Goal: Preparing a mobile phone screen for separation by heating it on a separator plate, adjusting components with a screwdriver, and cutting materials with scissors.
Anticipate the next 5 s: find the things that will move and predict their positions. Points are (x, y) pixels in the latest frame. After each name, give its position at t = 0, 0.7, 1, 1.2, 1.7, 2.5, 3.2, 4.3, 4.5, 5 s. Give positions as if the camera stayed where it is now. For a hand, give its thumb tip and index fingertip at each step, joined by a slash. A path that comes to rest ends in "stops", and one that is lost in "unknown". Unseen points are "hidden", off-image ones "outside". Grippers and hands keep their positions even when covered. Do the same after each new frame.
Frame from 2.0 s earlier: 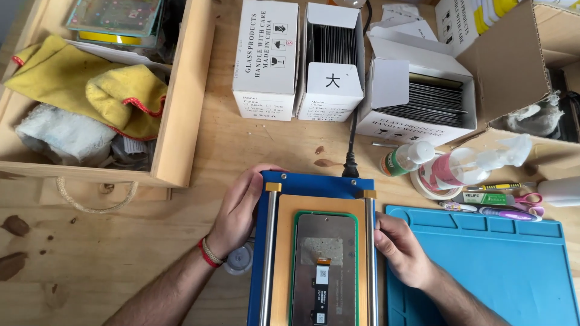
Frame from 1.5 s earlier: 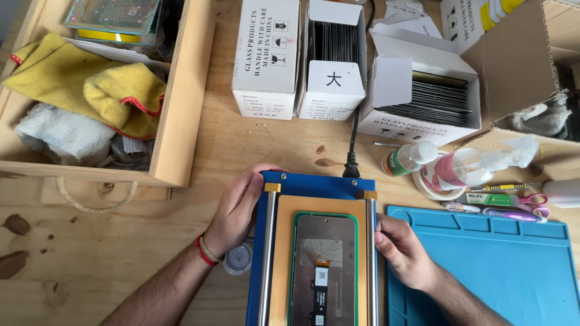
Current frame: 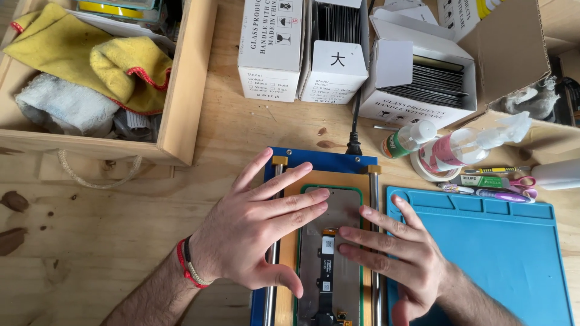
left hand: (303, 297)/(327, 207) outside/(318, 278) (289, 325)/(318, 273) (287, 325)/(320, 274) (260, 158)/(277, 142) (267, 154)/(281, 148) stops
right hand: (405, 325)/(344, 248) outside/(342, 251) outside/(342, 291) outside/(338, 295) (399, 207)/(391, 232) (377, 217)/(376, 232) stops

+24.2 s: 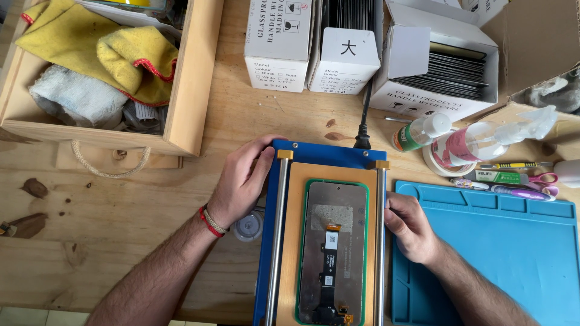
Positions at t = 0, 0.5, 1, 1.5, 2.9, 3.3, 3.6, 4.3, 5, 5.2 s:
left hand: (268, 147)/(288, 136) (268, 145)/(287, 135) (268, 145)/(287, 136) (268, 146)/(288, 137) (269, 147)/(289, 137) (303, 227)/(309, 184) (404, 323)/(368, 196) (413, 323)/(374, 195) outside/(385, 208) outside/(386, 208)

